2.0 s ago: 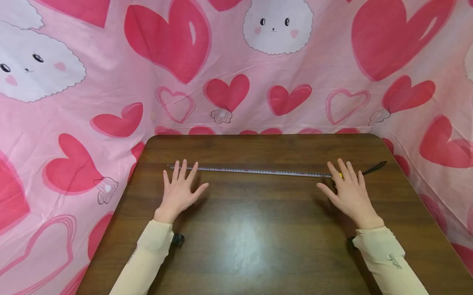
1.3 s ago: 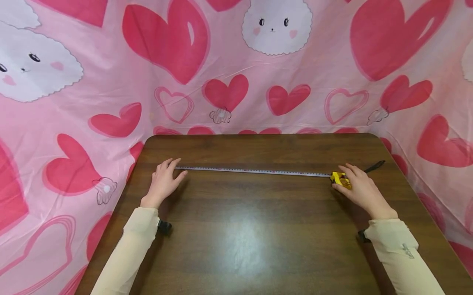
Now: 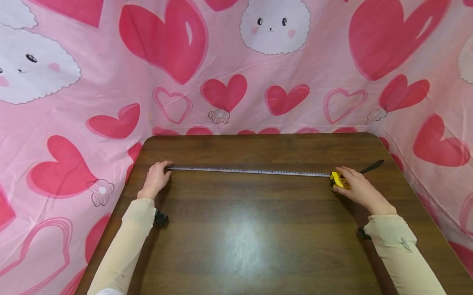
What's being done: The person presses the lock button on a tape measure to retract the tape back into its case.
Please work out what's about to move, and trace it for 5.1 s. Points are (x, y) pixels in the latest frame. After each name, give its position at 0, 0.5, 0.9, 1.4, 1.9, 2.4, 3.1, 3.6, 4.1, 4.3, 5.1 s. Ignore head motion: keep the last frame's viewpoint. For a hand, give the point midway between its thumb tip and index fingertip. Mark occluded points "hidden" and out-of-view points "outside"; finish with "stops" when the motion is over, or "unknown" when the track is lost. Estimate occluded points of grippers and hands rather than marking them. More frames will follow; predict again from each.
left hand: (168, 168) (165, 170) (164, 171) (164, 172) (166, 170) (167, 171) (174, 171) (177, 171) (180, 172) (180, 172) (186, 173)
right hand: (336, 179) (335, 183) (338, 188) (344, 188) (344, 186) (346, 184) (344, 185) (341, 184) (338, 185) (338, 185) (333, 185)

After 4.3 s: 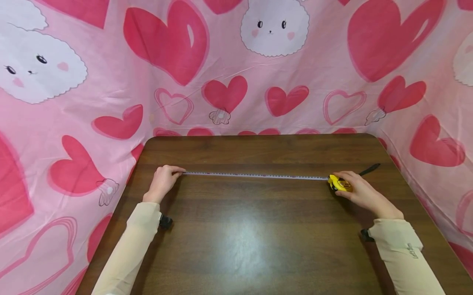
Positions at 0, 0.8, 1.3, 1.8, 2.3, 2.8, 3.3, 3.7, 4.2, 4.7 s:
yellow and black tape measure: (338, 184) (334, 184) (332, 185) (330, 184) (326, 184) (324, 183) (321, 182) (318, 182) (315, 183) (312, 182)
left hand: (181, 173) (187, 173) (190, 173) (193, 174) (198, 174) (201, 173) (203, 173) (206, 173) (209, 174) (211, 174)
right hand: (337, 185) (332, 185) (330, 185) (328, 185) (325, 184) (323, 183) (319, 182) (316, 183) (314, 183) (310, 182)

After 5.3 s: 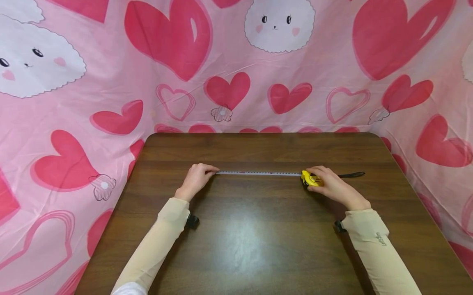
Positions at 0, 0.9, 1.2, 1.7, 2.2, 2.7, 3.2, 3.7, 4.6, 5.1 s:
yellow and black tape measure: (310, 179) (306, 180) (304, 181) (303, 182) (300, 183) (297, 182) (295, 183) (292, 183) (286, 183) (283, 183)
left hand: (216, 172) (222, 173) (224, 174) (226, 175) (229, 175) (233, 175) (237, 176) (240, 177) (246, 177) (250, 177)
right hand: (309, 180) (304, 180) (302, 181) (300, 182) (297, 183) (294, 183) (292, 184) unknown

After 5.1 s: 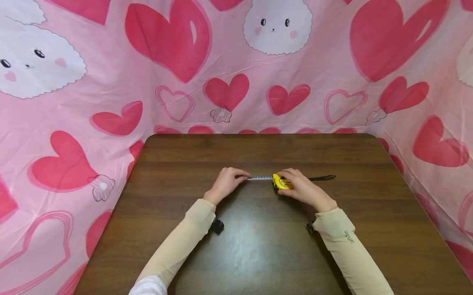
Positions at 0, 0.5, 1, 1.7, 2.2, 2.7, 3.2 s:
yellow and black tape measure: (282, 184) (280, 184) (277, 185) (273, 186) (273, 187) (282, 187) (297, 183)
left hand: (249, 177) (254, 178) (257, 179) (262, 180) (265, 180) (259, 181) (245, 183)
right hand: (278, 185) (276, 185) (273, 186) (270, 188) (269, 189) (279, 188) (295, 184)

